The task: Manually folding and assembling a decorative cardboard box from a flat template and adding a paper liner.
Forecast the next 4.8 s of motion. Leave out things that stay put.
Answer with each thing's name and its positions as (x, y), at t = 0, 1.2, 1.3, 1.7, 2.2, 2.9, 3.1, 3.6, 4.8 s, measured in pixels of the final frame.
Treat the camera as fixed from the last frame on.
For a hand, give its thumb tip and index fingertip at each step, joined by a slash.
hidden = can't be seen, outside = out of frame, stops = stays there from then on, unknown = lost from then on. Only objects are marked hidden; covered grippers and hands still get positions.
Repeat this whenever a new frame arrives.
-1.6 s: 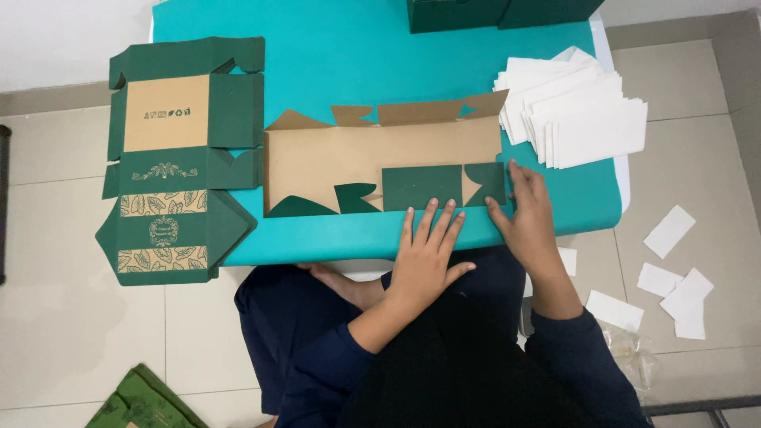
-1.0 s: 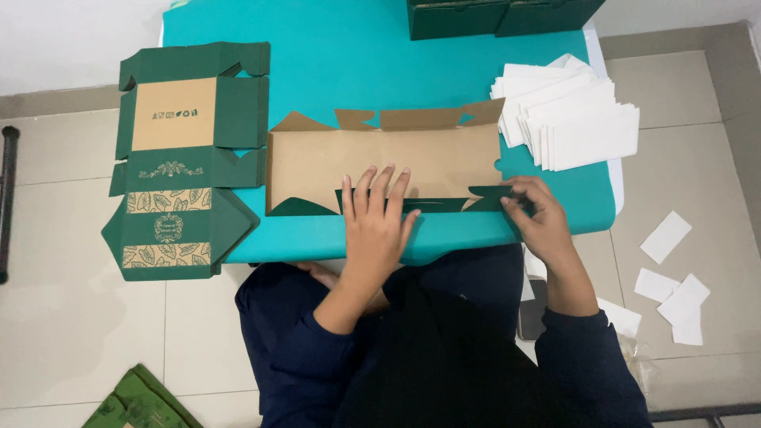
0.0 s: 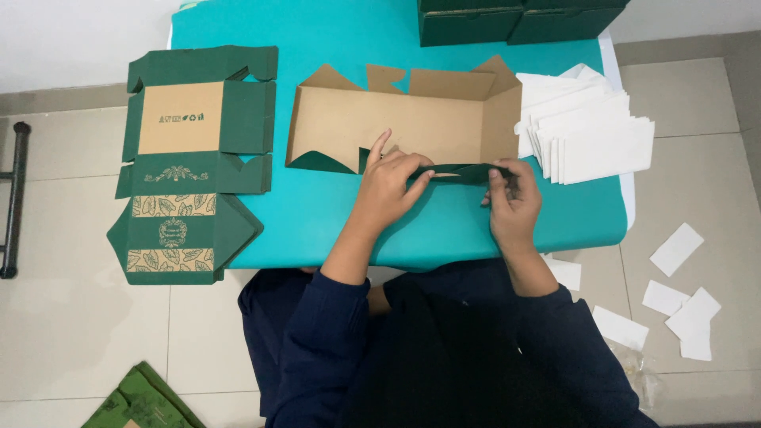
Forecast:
green and kraft cardboard box: (407, 125) (398, 127) (397, 127) (391, 137) (395, 130) (400, 130) (399, 130) (408, 129) (427, 129)
left hand: (430, 170)/(428, 167) (372, 158)/(363, 133) (363, 167)/(345, 141) (367, 176)/(373, 178) (401, 173)/(404, 169) (413, 177)/(416, 173) (415, 178)/(419, 174) (427, 185)/(432, 182) (437, 185)/(444, 179)
right hand: (495, 171)/(492, 166) (470, 171)/(459, 165) (470, 172)/(458, 165) (470, 171)/(458, 163) (469, 175)/(457, 167) (468, 178)/(456, 172) stops

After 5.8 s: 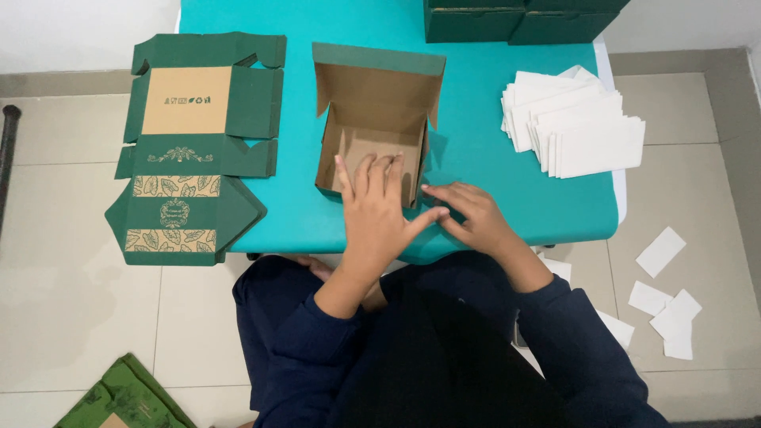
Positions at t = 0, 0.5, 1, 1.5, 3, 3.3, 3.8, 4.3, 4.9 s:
green and kraft cardboard box: (376, 128) (383, 117) (396, 101) (417, 103) (421, 104) (420, 106) (419, 108) (419, 107) (412, 108)
left hand: (444, 208)/(402, 157) (397, 184)/(402, 172) (410, 173)/(403, 170) (415, 169)/(411, 160) (417, 173)/(409, 169) (406, 170)/(400, 170) (401, 173)/(397, 171) (403, 170)/(401, 166) (421, 187)/(415, 169)
right hand: (436, 209)/(426, 190) (427, 161)/(423, 148) (434, 153)/(433, 146) (437, 154)/(437, 150) (430, 166)/(412, 151) (431, 165)/(412, 151) (431, 167)/(411, 153) (433, 169)/(412, 154) (435, 169)/(424, 163)

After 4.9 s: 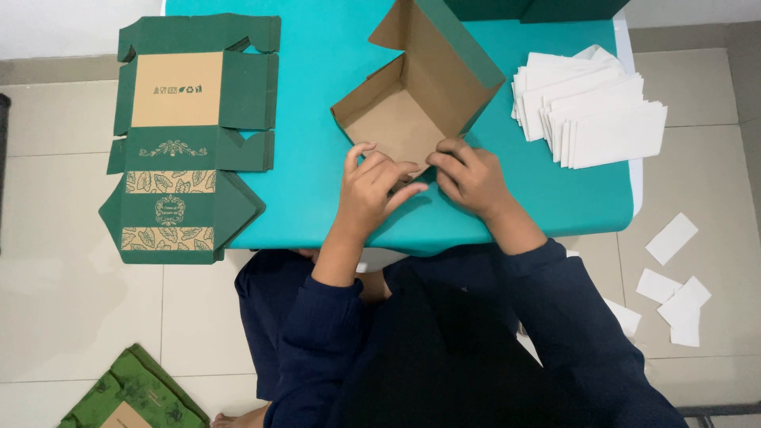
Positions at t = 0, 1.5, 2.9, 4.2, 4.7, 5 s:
green and kraft cardboard box: (414, 97) (427, 131) (426, 131) (428, 147) (423, 148) (422, 148)
white paper liner: (620, 134) (618, 134) (424, 171) (416, 170) stops
left hand: (423, 183)/(417, 164) (394, 161)/(374, 125) (387, 160)/(376, 128) (370, 124)/(351, 134) (360, 136)/(361, 93) (352, 144)/(365, 97)
right hand: (439, 163)/(427, 156) (625, 136)/(628, 134) (424, 174)/(423, 175) (508, 116)/(496, 110) (502, 128)/(485, 106) (502, 134)/(485, 109)

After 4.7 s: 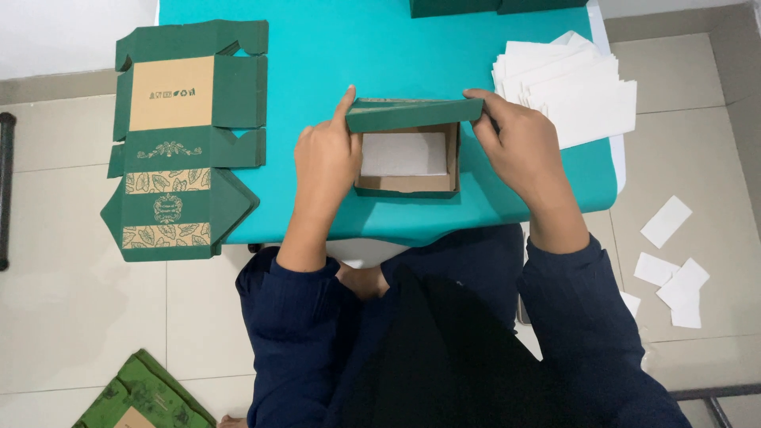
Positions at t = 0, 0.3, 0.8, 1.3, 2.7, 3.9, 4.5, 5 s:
green and kraft cardboard box: (410, 140) (409, 140) (410, 141) (410, 143) (411, 143) (407, 155) stops
left hand: (349, 132)/(348, 91) (343, 141)/(353, 94) (341, 138)/(358, 93) (343, 142)/(356, 97) (345, 152)/(358, 98) (372, 202)/(372, 180) (373, 207)/(373, 195) (372, 211)/(369, 199)
right hand: (484, 116)/(467, 96) (484, 122)/(467, 99) (487, 125)/(468, 100) (487, 125)/(468, 102) (475, 137)/(462, 103) (465, 188)/(464, 171) (464, 195)/(459, 187) (460, 198)/(459, 193)

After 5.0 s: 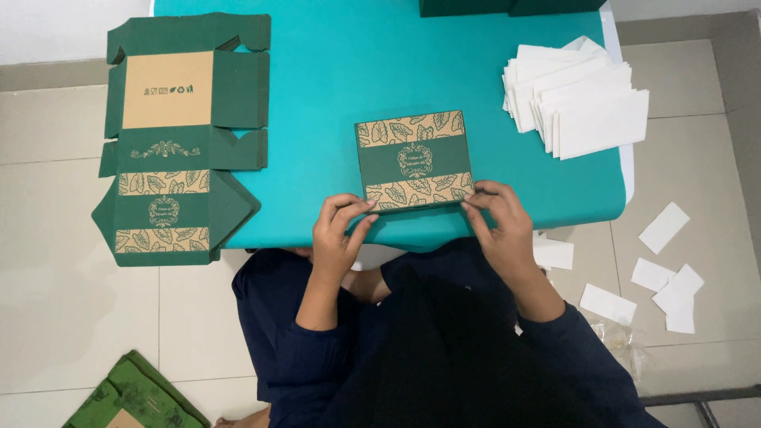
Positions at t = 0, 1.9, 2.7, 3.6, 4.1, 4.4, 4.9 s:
green and kraft cardboard box: (414, 160) outside outside outside hidden hidden hidden
green and kraft box template: (177, 139) (177, 139) (177, 139) (169, 134) (314, 52) (419, 104) (432, 129)
left hand: (375, 213)/(373, 201) (364, 216)/(361, 201) (197, 238)/(182, 219) (203, 219)/(177, 210) (201, 227)/(155, 227) (247, 216)/(215, 205) (379, 251)/(385, 214)

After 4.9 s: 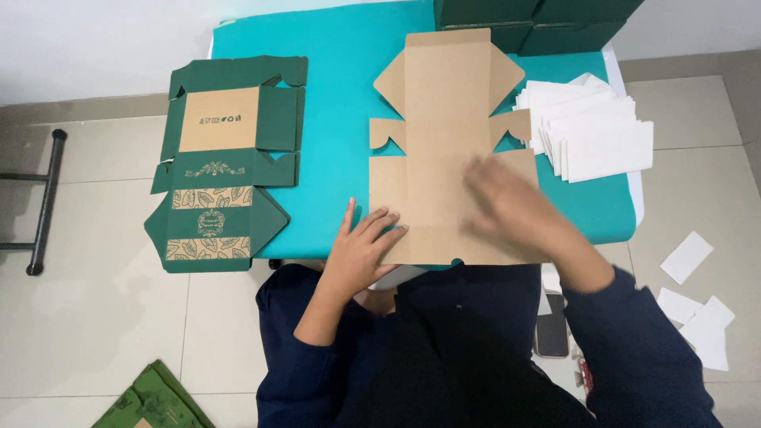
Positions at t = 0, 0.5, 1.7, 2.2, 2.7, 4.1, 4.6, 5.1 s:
green and kraft box template: (449, 152) (447, 143) (437, 143) (436, 144) (433, 159) stops
left hand: (399, 264)/(405, 228) (373, 235)/(375, 228) (420, 265)/(408, 211) (415, 260)/(406, 207) (407, 254)/(413, 213) (443, 228)/(421, 184) (436, 217)/(427, 181) (424, 204)/(405, 165)
right hand: (471, 215)/(469, 160) (489, 219)/(485, 208) (459, 250)/(473, 206) (433, 244)/(443, 202) (464, 249)/(455, 222) (457, 166)/(463, 137) (454, 171)/(472, 135) (456, 170)/(480, 149)

